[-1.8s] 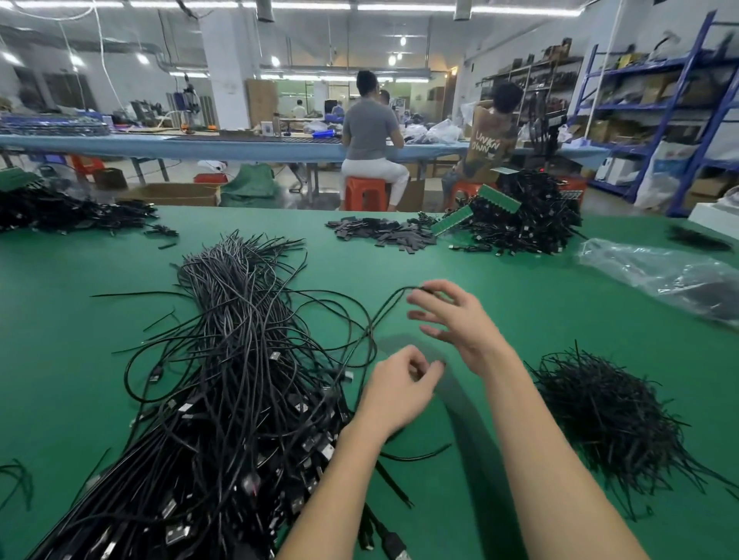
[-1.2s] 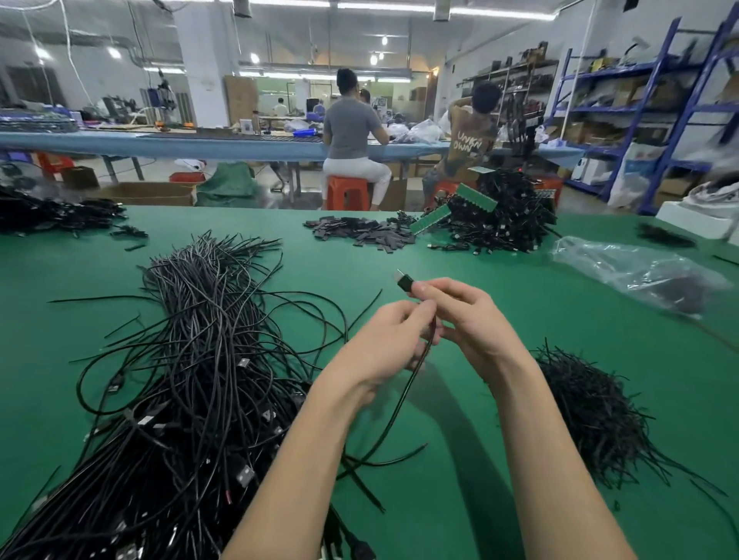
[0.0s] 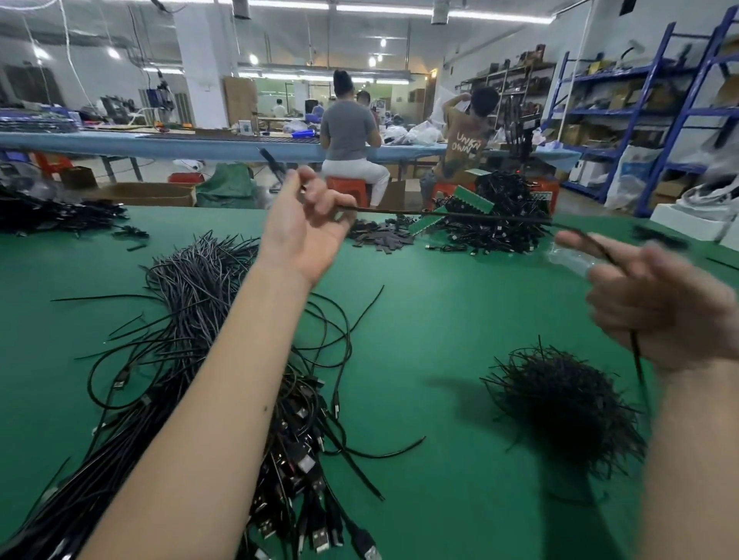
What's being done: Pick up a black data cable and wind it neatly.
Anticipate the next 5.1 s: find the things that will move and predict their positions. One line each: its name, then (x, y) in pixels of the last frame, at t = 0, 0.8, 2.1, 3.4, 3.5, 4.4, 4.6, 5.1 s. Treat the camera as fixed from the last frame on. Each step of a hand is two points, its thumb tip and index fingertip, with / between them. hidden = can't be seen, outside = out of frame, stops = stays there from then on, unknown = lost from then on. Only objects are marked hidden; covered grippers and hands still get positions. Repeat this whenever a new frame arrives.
black USB data cable: (462, 215) (390, 343) (431, 331) (358, 312) (344, 308) (376, 308) (392, 309) (407, 302)
left hand: (301, 172)/(316, 180) (362, 261)/(384, 276) (419, 317)/(446, 357) (350, 259)/(402, 263) (341, 254)/(393, 261) (368, 264)/(389, 281) (389, 266)/(387, 294) (400, 297)/(403, 309)
right hand: (591, 248)/(526, 249) (384, 356)/(384, 378) (436, 300)/(433, 314) (381, 388)/(387, 385) (390, 408)/(392, 403) (383, 359)/(389, 361) (414, 325)/(401, 315) (418, 298)/(409, 288)

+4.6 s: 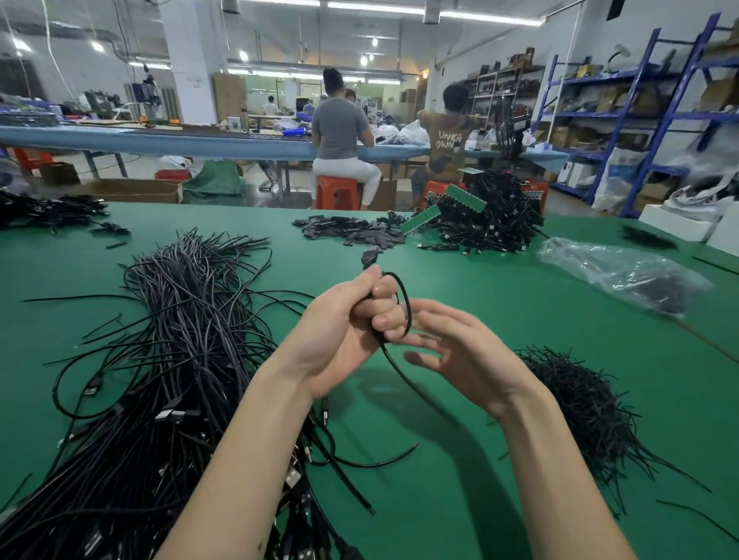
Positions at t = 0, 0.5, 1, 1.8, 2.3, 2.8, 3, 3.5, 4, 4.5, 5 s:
black USB data cable: (385, 309) (400, 303) (403, 308) (414, 322) (406, 318) (397, 316) (380, 315) (371, 322) (383, 317) (387, 315) (380, 312)
pile of black twist ties: (572, 406) (572, 406) (572, 406) (572, 406) (571, 409) (526, 395) (507, 390) (523, 396) stops
black twist tie: hidden hidden hidden hidden hidden hidden hidden (464, 323) (381, 308) (375, 314) (364, 306)
left hand: (381, 264)/(379, 294) (392, 297)/(395, 310) (396, 311)/(403, 326) (399, 320)/(400, 328) (390, 315)/(392, 324) (382, 317)/(383, 325) (365, 318)/(367, 323) (355, 331)/(358, 333) (372, 321)/(371, 328) (377, 316)/(376, 326) (366, 308)/(365, 323)
right hand: (407, 326)/(394, 316) (411, 298)/(402, 288) (406, 292)/(393, 285) (470, 323)/(468, 330) (494, 350)/(533, 342) (453, 354)/(470, 336) (448, 355)/(464, 318) (452, 327)/(452, 336) (401, 309)/(391, 303) (388, 328)/(382, 331) (382, 333)/(397, 322)

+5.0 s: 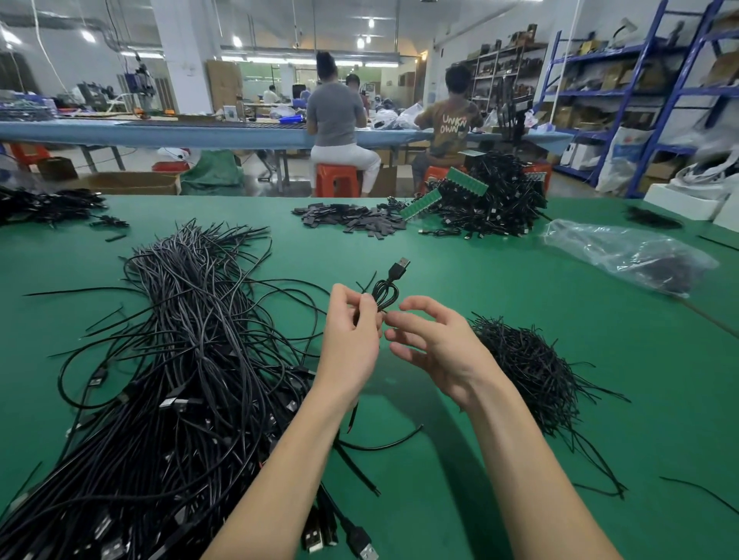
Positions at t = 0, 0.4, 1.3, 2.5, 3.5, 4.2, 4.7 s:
black USB data cable: (381, 297) (438, 349) (387, 316) (389, 304) (395, 318) (378, 308) (379, 305)
black twist tie: (365, 291) (427, 327) (397, 298) (400, 303) (397, 311) (392, 310) (391, 303)
left hand: (367, 293)/(366, 308) (426, 341)/(414, 350) (399, 314)/(391, 312) (375, 299)/(401, 296) (391, 315)/(392, 303) (378, 300)/(376, 284) (384, 305)/(378, 275)
right hand: (383, 318)/(398, 307) (431, 361)/(431, 332) (403, 307)/(403, 300) (399, 314)/(404, 307) (403, 313)/(409, 314) (400, 324)/(386, 297) (391, 306)/(392, 307)

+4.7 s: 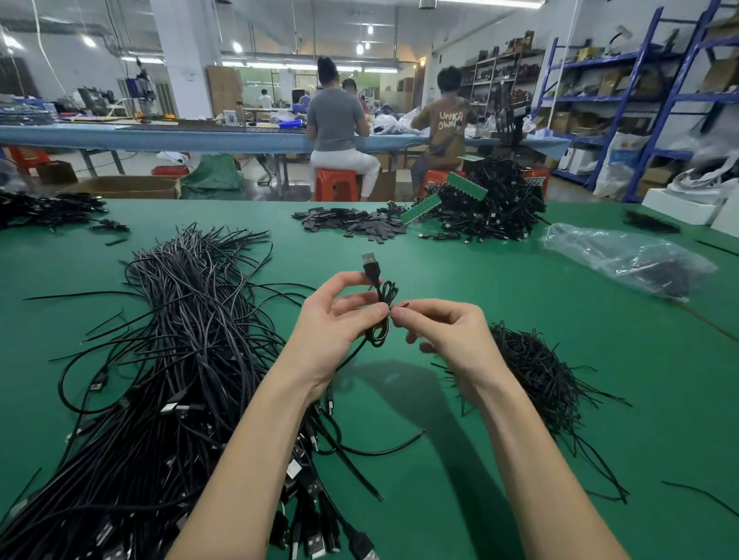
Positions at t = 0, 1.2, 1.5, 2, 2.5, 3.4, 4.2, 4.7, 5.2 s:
black USB data cable: (381, 309) (382, 307) (374, 306) (384, 304) (414, 287) (405, 278) (392, 272) stops
black twist tie: (393, 307) (390, 311) (388, 311) (391, 306) (418, 297) hidden hidden hidden hidden
left hand: (386, 309)/(379, 280) (386, 310)/(381, 283) (379, 306)/(371, 281) (386, 307)/(377, 284) (410, 286)/(394, 277) (325, 350)/(327, 325) (307, 348)/(306, 329) (307, 344)/(325, 328) (303, 345)/(314, 341)
right hand: (393, 311)/(394, 312) (390, 320)/(391, 322) (408, 327)/(399, 302) (397, 307)/(397, 310) (399, 307)/(414, 302) (407, 274)/(418, 275) (378, 295)/(397, 269) (311, 374)/(320, 345) (340, 372)/(343, 370)

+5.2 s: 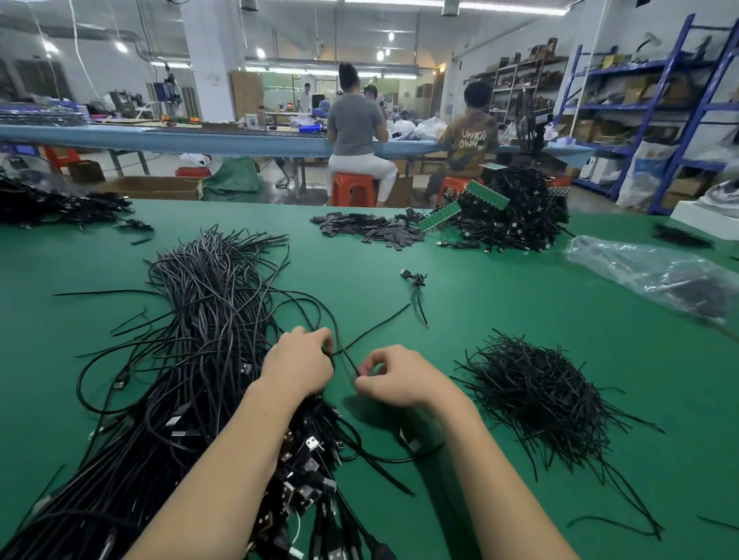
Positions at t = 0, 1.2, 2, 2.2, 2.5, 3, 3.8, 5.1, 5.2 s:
black USB data cable: (352, 365) (440, 380) (398, 336) (397, 341) (411, 321) (372, 330) (338, 306) (370, 305) (382, 313)
left hand: (320, 352)/(331, 348) (396, 279)/(417, 284) (327, 254)/(358, 244) (360, 250)/(404, 258) (400, 310)/(425, 331) (366, 274)/(406, 287) (332, 255)/(373, 262) (361, 273)/(377, 284) (375, 279)/(388, 297)
right hand: (358, 382)/(360, 379) (402, 303)/(398, 331) (429, 380)/(419, 397) (410, 369)/(403, 375) (428, 293)/(422, 285) (408, 387)/(405, 374) (377, 409)/(369, 402) (411, 299)/(403, 291) (399, 297)/(389, 289)

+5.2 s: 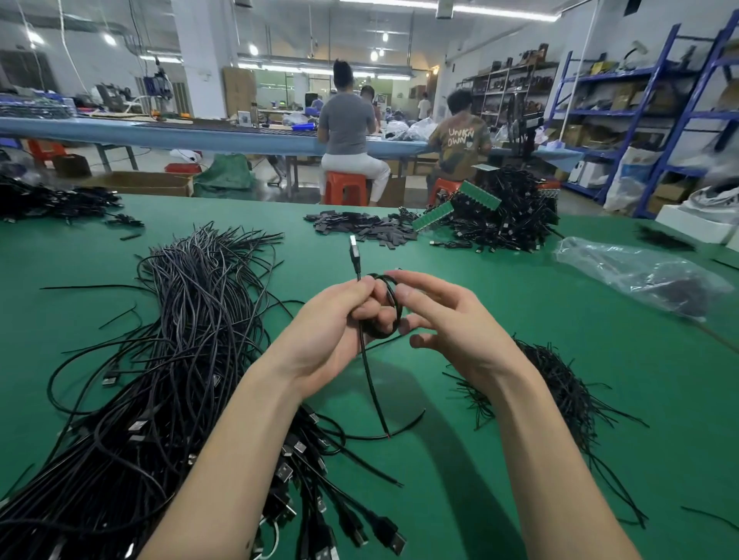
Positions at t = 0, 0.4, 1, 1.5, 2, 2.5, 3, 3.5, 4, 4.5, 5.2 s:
black USB data cable: (378, 308) (380, 298) (397, 314) (410, 324) (390, 316) (381, 314) (375, 314) (378, 312) (377, 298) (430, 371) (380, 333)
black twist tie: hidden hidden hidden hidden hidden (444, 307) (371, 298) (361, 292) (353, 285) (419, 349) (395, 324)
left hand: (370, 275)/(383, 293) (368, 297)/(377, 304) (392, 318)/(395, 316) (397, 307)/(393, 316) (374, 314)/(376, 321) (363, 309)/(366, 316) (366, 302)/(366, 313) (365, 292)/(365, 312) (360, 285)/(363, 301) (420, 361)/(409, 365) (395, 332)/(396, 324)
right hand: (394, 292)/(384, 285) (388, 294)/(367, 287) (387, 297)/(394, 308) (409, 300)/(417, 316) (453, 374)/(452, 366) (442, 304)/(438, 303) (396, 311)/(386, 308) (393, 314)/(387, 312) (391, 312)/(389, 307) (421, 362)/(422, 357) (403, 336)/(398, 333)

